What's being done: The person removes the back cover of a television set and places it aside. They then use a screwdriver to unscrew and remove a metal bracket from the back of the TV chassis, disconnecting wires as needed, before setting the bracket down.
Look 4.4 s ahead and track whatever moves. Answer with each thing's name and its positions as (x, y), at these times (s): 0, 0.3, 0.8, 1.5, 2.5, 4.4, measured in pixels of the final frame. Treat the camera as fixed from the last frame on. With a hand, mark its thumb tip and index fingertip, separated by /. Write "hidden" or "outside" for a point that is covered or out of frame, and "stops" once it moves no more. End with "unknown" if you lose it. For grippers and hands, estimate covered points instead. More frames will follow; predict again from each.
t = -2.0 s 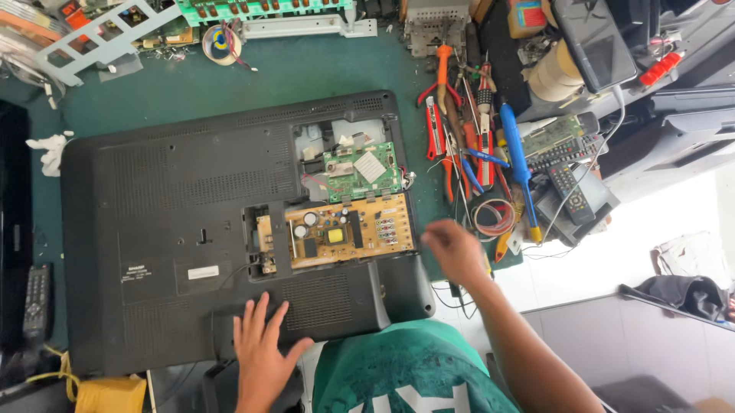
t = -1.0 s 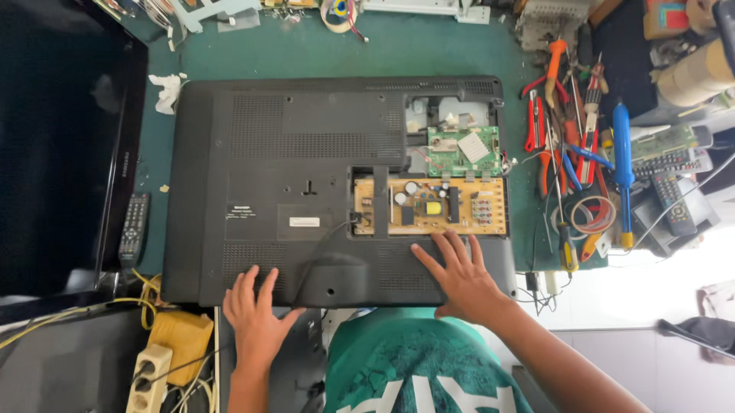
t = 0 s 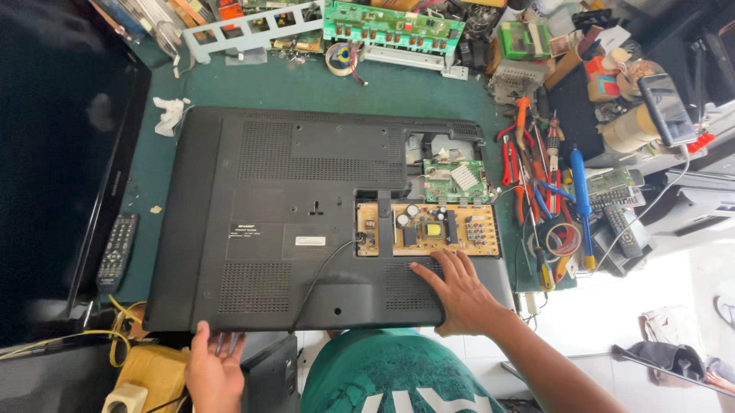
black TV back cover with circuit boards: (331, 218) (333, 220) (321, 220) (328, 224) (337, 224) (354, 217)
left hand: (201, 333)/(211, 329) (178, 328)/(200, 334) (151, 319)/(175, 330) (161, 326)/(187, 333) (133, 261)/(123, 302) (137, 249)/(153, 294)
right hand: (433, 341)/(415, 270) (435, 341)/(415, 271) (438, 336)/(428, 262) (508, 247)/(501, 263) (515, 244)/(510, 258) (577, 273)/(558, 277)

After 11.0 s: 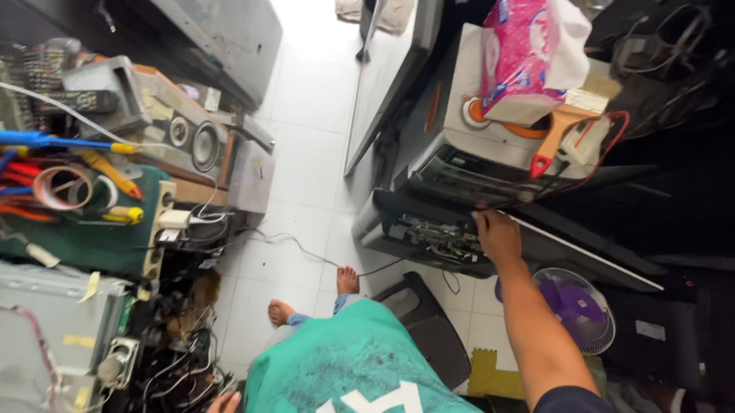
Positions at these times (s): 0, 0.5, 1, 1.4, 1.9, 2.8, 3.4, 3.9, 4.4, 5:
black TV back cover with circuit boards: (431, 235) (397, 250) (293, 275) stops
yellow and black screwdriver: (80, 215) (80, 215) (80, 215) (80, 215) (80, 215) (82, 225) outside outside outside outside
left hand: (245, 387)/(239, 382) (244, 411)/(239, 407) outside outside outside outside outside outside outside (100, 405)/(66, 402)
right hand: (476, 222)/(477, 220) (458, 214)/(478, 202) (396, 238)/(406, 228) (347, 322)/(344, 312) (279, 335)/(285, 337) (131, 234)/(130, 217) outside outside outside outside

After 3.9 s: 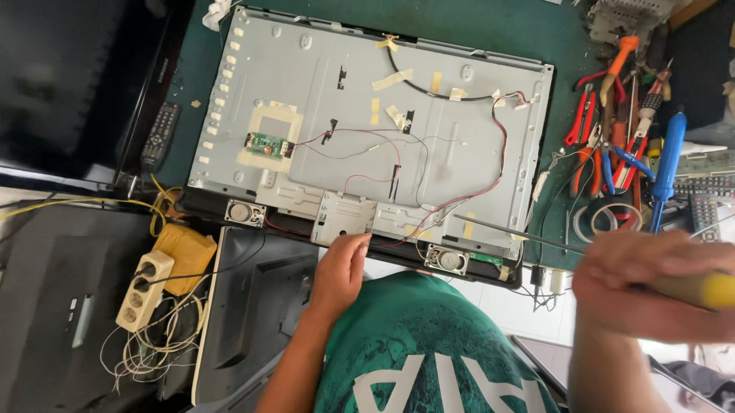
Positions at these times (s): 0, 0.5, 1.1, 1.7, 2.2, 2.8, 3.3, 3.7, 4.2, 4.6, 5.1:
yellow and black screwdriver: (614, 266) (446, 204) (513, 239) (618, 285) (616, 263) (621, 275) (702, 283) (653, 250) (630, 242) (649, 197) (633, 185)
thin red and grey wire pair: (362, 135) (362, 135) (362, 135) (362, 135) (362, 135) (362, 135) (357, 140) (359, 143) (333, 121) (262, 58) (209, 49)
left hand: (362, 257)/(370, 243) (357, 225)/(374, 210) (421, 250)/(423, 220) (375, 207)/(381, 188) (387, 216)/(389, 218) (398, 218)/(398, 212) (348, 179)/(357, 169) (339, 156)/(344, 149) (320, 127)/(324, 124) (262, 72)/(263, 70) (206, 58)/(204, 55)
right hand: (724, 319)/(670, 273) (533, 225)/(476, 210) (594, 262)/(541, 246) (723, 336)/(642, 296) (734, 313)/(652, 272) (625, 295)/(654, 307) (730, 280)/(701, 304) (694, 301)/(711, 305) (644, 288)/(621, 280) (679, 231)/(660, 235) (621, 211)/(648, 213)

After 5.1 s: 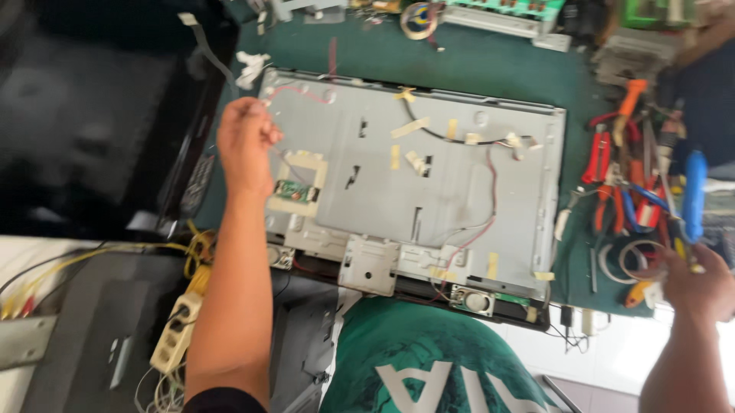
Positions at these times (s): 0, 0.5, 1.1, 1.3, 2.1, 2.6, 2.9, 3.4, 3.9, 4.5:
yellow and black screwdriver: (675, 224) (562, 189) stops
thin red and grey wire pair: (266, 106) (387, 213) (388, 220) (375, 223) (394, 236) (392, 241) (393, 240) (394, 240) (383, 244) (354, 263)
left hand: (267, 116)/(265, 113) (433, 223)/(435, 229) (416, 249)/(417, 247) (401, 256)/(405, 245) (294, 219)/(289, 195) (289, 208)/(291, 186) (285, 191)/(282, 191) (283, 189)/(279, 199) (300, 204)/(305, 192) (341, 265)/(343, 264)
right hand: (664, 251)/(694, 252) (480, 285)/(499, 266) (446, 269)/(446, 267) (446, 285)/(445, 288) (461, 303)/(460, 300) (459, 307)/(458, 301) (461, 305)/(461, 301) (463, 307)/(462, 302) (453, 312)/(451, 308) (419, 289)/(418, 283)

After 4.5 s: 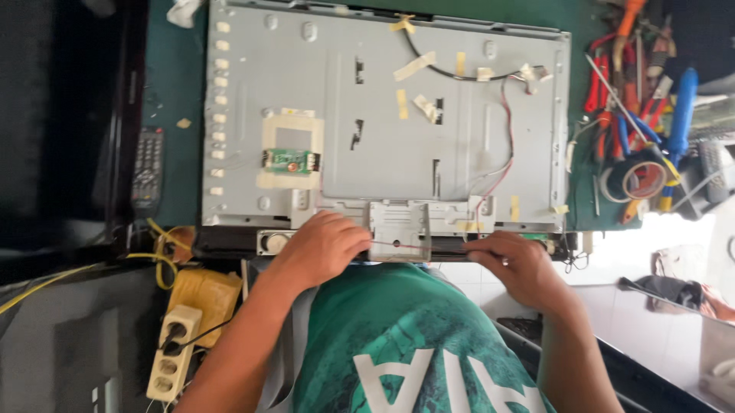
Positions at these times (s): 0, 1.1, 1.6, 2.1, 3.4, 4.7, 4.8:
yellow and black screwdriver: (643, 140) (643, 140) (643, 140) (691, 139) outside outside outside
thin red and grey wire pair: (373, 242) (280, 214) (294, 225) stops
left hand: (372, 251)/(370, 248) (276, 260)/(275, 241) unknown
right hand: (471, 259)/(466, 253) (356, 308)/(334, 283) (571, 217)/(569, 210) (663, 157)/(666, 150) outside (720, 197)/(647, 203) (717, 207)/(643, 209)

